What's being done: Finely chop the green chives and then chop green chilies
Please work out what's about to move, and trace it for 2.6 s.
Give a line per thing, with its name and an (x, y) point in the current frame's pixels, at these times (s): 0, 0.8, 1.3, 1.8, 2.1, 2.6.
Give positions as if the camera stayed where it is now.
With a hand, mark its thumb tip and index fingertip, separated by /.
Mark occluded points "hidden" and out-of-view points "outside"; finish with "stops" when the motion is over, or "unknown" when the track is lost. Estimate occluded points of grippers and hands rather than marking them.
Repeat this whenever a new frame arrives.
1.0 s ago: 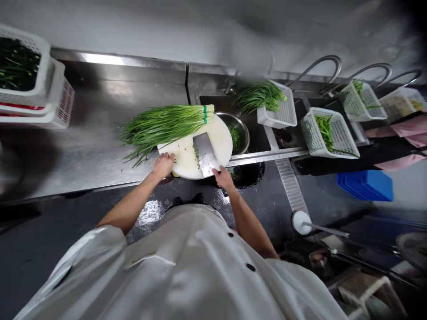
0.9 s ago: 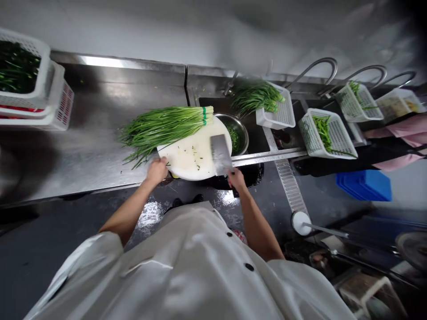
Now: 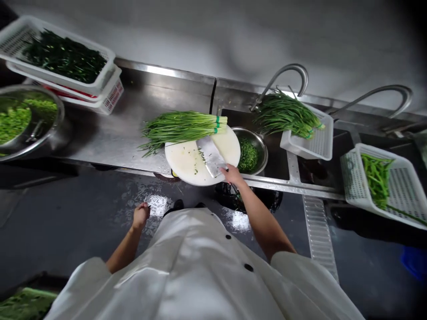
steel cleaver with dark handle: (211, 157) (245, 165) (148, 179) (182, 198) (250, 223) (261, 195)
small chive scraps: (202, 156) (194, 168) (140, 175) (172, 193) (241, 216) (256, 192)
right hand: (216, 169)/(218, 171) (246, 178)/(246, 181) (152, 191)/(158, 194) (190, 220)/(196, 221) (254, 239)/(259, 246) (265, 210)/(265, 203)

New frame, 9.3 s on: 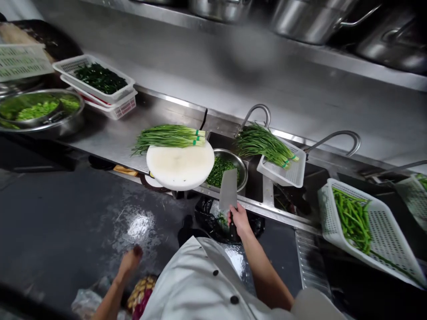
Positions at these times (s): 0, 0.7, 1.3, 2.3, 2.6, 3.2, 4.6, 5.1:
steel cleaver with dark handle: (228, 193) (211, 169) (199, 152) (202, 157) (203, 157) (197, 152) (212, 177) (221, 196)
bunch of long green chives: (168, 137) (167, 135) (165, 140) (161, 150) stops
pale chive root ends: hidden (201, 136) (194, 150) (197, 153) (197, 153) hidden (199, 156) (198, 164)
left hand: (142, 248)/(140, 255) (195, 138)/(195, 128) (181, 160)/(193, 144) (188, 165)/(191, 146) (188, 163)/(192, 145) (190, 164)/(194, 149) (210, 150)/(206, 147) (206, 169)/(206, 165)

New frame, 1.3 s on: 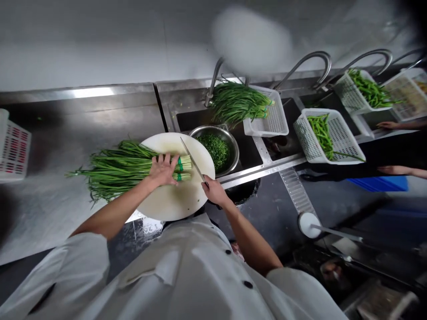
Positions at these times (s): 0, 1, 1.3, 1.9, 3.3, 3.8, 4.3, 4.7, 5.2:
steel cleaver with dark handle: (193, 162) (202, 168) (205, 168) (195, 167) (224, 180) (244, 194) (265, 209) (282, 221) (289, 209)
bunch of long green chives: (135, 168) (142, 184) (141, 186) (141, 188) (144, 189) stops
pale chive root ends: (187, 164) (194, 165) (194, 165) hidden (194, 164) (198, 172) (250, 177) (287, 211) hidden
green tape band: (177, 177) hidden hidden hidden hidden (182, 185) stops
green tape band: (180, 168) hidden hidden hidden hidden (180, 177) stops
green tape band: (179, 160) hidden hidden hidden hidden (176, 168) stops
left hand: (178, 183)/(177, 154) (190, 183)/(177, 158) (189, 181)/(177, 156) (191, 180)/(181, 159) (201, 149)/(191, 145) (208, 172)/(204, 166) (254, 180)/(253, 171) (282, 210)/(284, 206) (273, 186)/(269, 192)
right hand: (202, 184)/(200, 179) (216, 184)/(212, 183) (216, 186)/(213, 183) (213, 185)/(209, 180) (232, 193)/(231, 196) unknown

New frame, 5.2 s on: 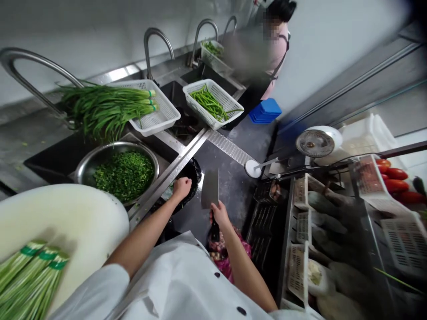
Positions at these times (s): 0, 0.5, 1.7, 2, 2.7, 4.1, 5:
steel cleaver with dark handle: (211, 190) (145, 192) (81, 220) (77, 234) (90, 232) (57, 217) (57, 217)
bunch of long green chives: (21, 286) outside outside outside outside outside outside
green tape band: (58, 263) (58, 263) (58, 263) (58, 263) (58, 263) (68, 269) (113, 245)
left hand: (188, 179)/(190, 185) outside (45, 268)/(30, 250) (55, 269)/(24, 253) (66, 275)/(20, 258) (76, 279)/(60, 267) (83, 281)/(75, 267)
right hand: (210, 201)/(212, 203) (165, 205)/(168, 204) (98, 205)/(108, 196) (97, 217)/(107, 208) (107, 215)/(116, 207) (73, 257)/(66, 265) (120, 224)/(122, 224)

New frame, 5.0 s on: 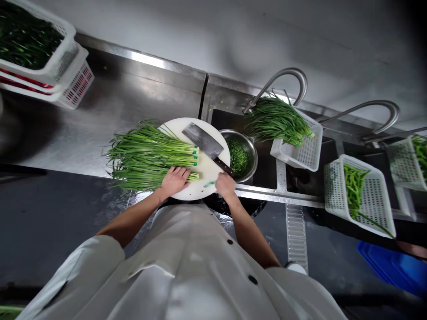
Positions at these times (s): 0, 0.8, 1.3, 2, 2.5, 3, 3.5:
bunch of long green chives: (151, 158) (148, 157) (147, 156) (147, 155) (147, 154) (143, 154) (143, 156)
green tape band: (195, 162) (195, 158) (195, 160) (194, 164) (197, 160) (213, 160) hidden
left hand: (189, 181)/(190, 171) (189, 166)/(192, 157) (191, 164)/(190, 157) (191, 161)/(191, 156) (191, 161)/(191, 156) (190, 165)/(190, 157) (189, 155)/(188, 144)
right hand: (222, 179)/(219, 180) (198, 165)/(194, 165) (196, 163)/(195, 164) (196, 163)/(198, 163) (194, 160)/(197, 161) (214, 164)/(214, 165) (195, 154)/(192, 151)

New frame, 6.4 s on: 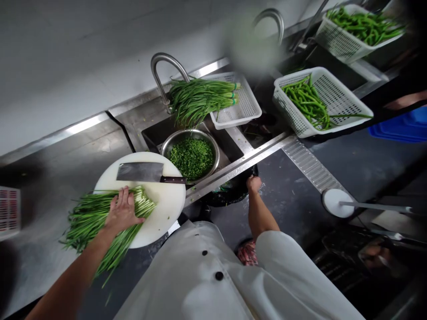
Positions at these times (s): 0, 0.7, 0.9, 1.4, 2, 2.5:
right hand: (250, 174)/(250, 175) (189, 199)/(189, 195) (188, 201)/(189, 196) (218, 194)/(216, 197) (236, 181)/(238, 181) (169, 189)/(163, 181)

